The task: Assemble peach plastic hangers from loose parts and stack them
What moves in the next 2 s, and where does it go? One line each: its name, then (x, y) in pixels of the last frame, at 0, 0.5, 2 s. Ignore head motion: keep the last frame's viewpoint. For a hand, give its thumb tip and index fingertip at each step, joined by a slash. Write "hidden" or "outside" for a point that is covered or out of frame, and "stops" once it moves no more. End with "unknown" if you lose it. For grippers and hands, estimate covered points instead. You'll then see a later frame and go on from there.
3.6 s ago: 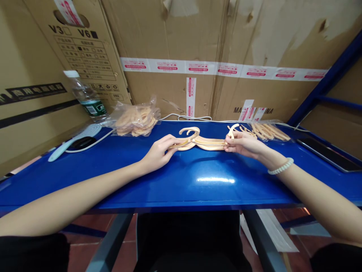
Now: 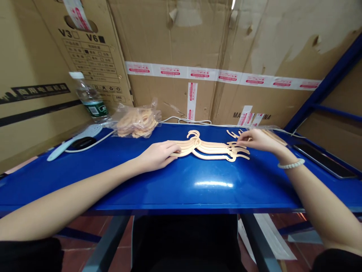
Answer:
left hand: (178, 155)/(181, 154) (179, 158)/(182, 155) (181, 157)/(185, 145)
right hand: (237, 143)/(239, 145) (240, 135)/(249, 137) (227, 137)/(220, 127)

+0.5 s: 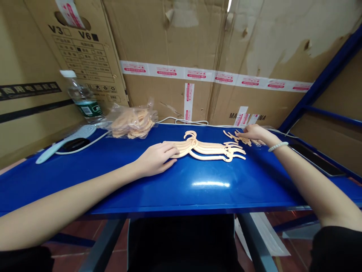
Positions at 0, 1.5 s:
left hand: (176, 159)/(179, 156) (177, 157)/(181, 145)
right hand: (236, 135)/(245, 137) (224, 137)/(217, 128)

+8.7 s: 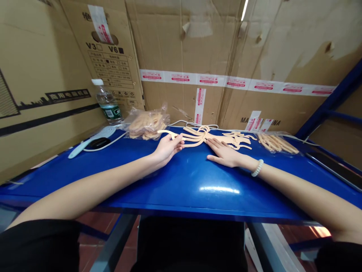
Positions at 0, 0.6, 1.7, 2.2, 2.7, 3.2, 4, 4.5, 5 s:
peach plastic hanger: (204, 140) (216, 141) (219, 148) (213, 149) (223, 141) (223, 141) (218, 148) (225, 141) (224, 142)
left hand: (182, 136)/(181, 138) (185, 143)/(181, 144) (181, 148)/(177, 146) (185, 148)/(178, 145) (185, 143)/(178, 145) (185, 144)/(181, 145) (185, 145)/(179, 148) (183, 142)/(179, 142) (186, 143)/(181, 146)
right hand: (206, 157)/(205, 141) (228, 149)/(228, 150) (225, 152)/(222, 151) (221, 155)/(217, 154) (228, 148)/(224, 147) (228, 149)/(225, 148) (225, 153)/(221, 153) (229, 149)/(226, 148) (231, 148)/(227, 147)

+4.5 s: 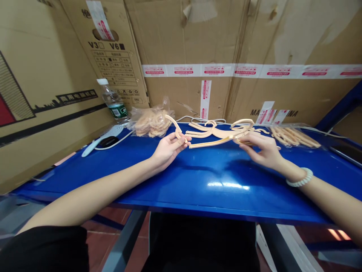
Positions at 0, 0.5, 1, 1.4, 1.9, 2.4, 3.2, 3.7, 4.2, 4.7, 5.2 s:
peach plastic hanger: (234, 137) (233, 137) (230, 140) (230, 140) (224, 144) (223, 141) (222, 136) (217, 151) (217, 146) stops
peach hanger end piece: (178, 129) (183, 131) (183, 134) (183, 134) (178, 134) (176, 133) (177, 146) (168, 157) stops
left hand: (189, 138)/(184, 138) (191, 139)/(187, 143) (193, 141)/(187, 145) (192, 141)/(185, 144) (190, 142)/(182, 144) (189, 140)/(181, 142) (200, 183)/(208, 187) (196, 170)/(203, 172) stops
right hand: (239, 145)/(235, 144) (240, 144)/(236, 143) (240, 145)/(234, 144) (239, 145)/(234, 145) (236, 149)/(229, 149) (235, 151)/(229, 151) (234, 146)/(232, 145) (232, 156)/(233, 158) (232, 150)/(232, 152) (234, 151)/(230, 152) (234, 152)/(230, 152)

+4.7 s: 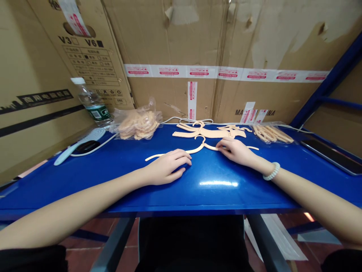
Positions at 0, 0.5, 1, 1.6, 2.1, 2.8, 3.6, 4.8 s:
peach hanger end piece: (157, 156) (156, 156) (159, 149) (162, 146) (162, 146) (158, 146) stops
peach hanger end piece: hidden hidden hidden hidden hidden hidden (247, 128) (195, 181)
left hand: (185, 168)/(192, 168) (184, 168)/(191, 168) (185, 168)/(193, 165) (187, 178)/(198, 164) (188, 177)/(198, 164) (183, 163)/(189, 165) (185, 164)/(192, 165) (195, 176)/(203, 166)
right hand: (220, 148)/(217, 149) (221, 149)/(217, 150) (245, 150)/(236, 146) (248, 148)/(253, 149) (250, 146)/(256, 148) (247, 133)/(246, 134) (250, 129)/(247, 127) (201, 163)/(206, 160)

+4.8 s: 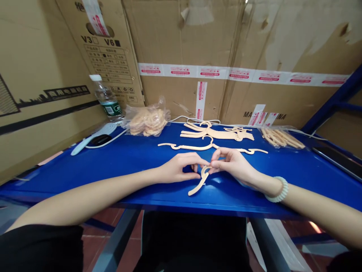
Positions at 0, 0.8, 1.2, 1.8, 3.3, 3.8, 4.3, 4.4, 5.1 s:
peach plastic hanger: (206, 134) (207, 133) (209, 133) (220, 132) (218, 120) (211, 144) stops
peach hanger end piece: (202, 181) (180, 138) (172, 133) (171, 132) (168, 132) (169, 145) stops
left hand: (202, 176)/(210, 166) (189, 141)/(186, 147) (186, 137)/(180, 140) (183, 136)/(177, 138) (187, 145)/(181, 144) (196, 182)/(204, 182) (196, 177)/(204, 172) (196, 176)/(204, 171) (178, 158)/(182, 143)
right hand: (209, 164)/(214, 161) (231, 139)/(227, 137) (231, 139)/(230, 141) (240, 141)/(240, 139) (240, 139)/(238, 136) (235, 154)/(238, 153) (235, 157)/(239, 157) (235, 157)/(239, 157) (255, 158)/(247, 146)

